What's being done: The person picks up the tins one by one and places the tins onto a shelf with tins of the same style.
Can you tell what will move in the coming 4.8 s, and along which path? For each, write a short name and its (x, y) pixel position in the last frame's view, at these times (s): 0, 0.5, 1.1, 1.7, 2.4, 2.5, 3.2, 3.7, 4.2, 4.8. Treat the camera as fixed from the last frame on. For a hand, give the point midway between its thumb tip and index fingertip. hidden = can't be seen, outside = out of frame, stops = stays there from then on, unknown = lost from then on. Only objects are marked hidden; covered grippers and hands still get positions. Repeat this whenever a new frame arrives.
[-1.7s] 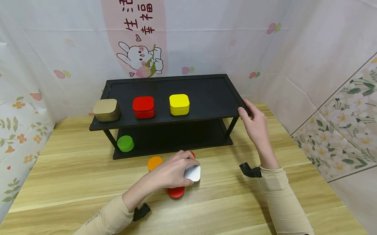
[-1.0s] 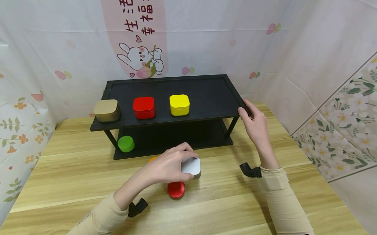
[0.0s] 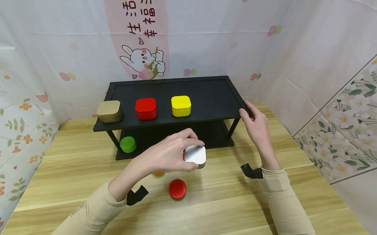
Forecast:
silver square tin: (196, 157) (206, 143) (216, 119) (220, 104) (219, 104) stops
left hand: (202, 158) (213, 145) (223, 120) (226, 103) (225, 102) (226, 102) (223, 102) (224, 102) (226, 96) (221, 97)

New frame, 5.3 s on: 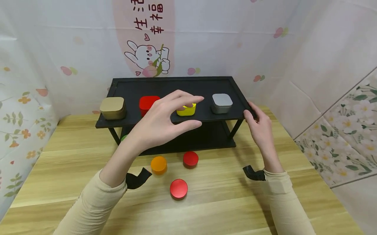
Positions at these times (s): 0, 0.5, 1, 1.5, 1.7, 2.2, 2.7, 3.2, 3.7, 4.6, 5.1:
orange round tin: (159, 165) (159, 165) (159, 165) (159, 165) (159, 165) (159, 165) (159, 166) (158, 166) (157, 161) (154, 145) (155, 141)
left hand: (203, 113) (176, 138) (169, 148) (165, 152) (165, 154) (164, 157) (164, 166) (163, 166) (162, 161) (160, 145) (160, 140)

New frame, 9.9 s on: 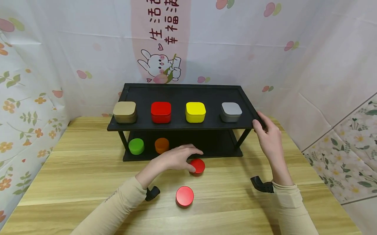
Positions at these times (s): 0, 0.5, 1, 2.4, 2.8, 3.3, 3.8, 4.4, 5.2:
red round tin: (197, 167) (197, 167) (197, 166) (195, 156) (195, 151) (194, 146) stops
left hand: (201, 163) (202, 167) (201, 168) (200, 156) (199, 151) (198, 146) stops

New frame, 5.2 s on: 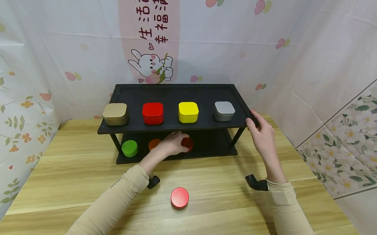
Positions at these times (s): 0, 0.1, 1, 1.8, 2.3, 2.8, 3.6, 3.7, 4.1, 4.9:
left hand: (190, 144) (190, 144) (191, 140) (192, 142) (190, 145) (188, 151) (188, 163) (188, 164) (189, 171) (189, 184)

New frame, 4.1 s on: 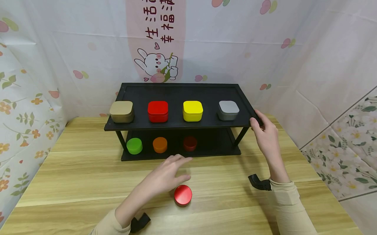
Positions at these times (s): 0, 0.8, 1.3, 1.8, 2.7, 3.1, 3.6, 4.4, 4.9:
red round tin: (183, 195) (183, 195) (183, 195) (183, 195) (183, 196) (185, 194) (190, 189) (198, 182) (201, 178)
left hand: (193, 169) (192, 183) (192, 192) (191, 196) (188, 200) (190, 197) (195, 192) (203, 184) (206, 181)

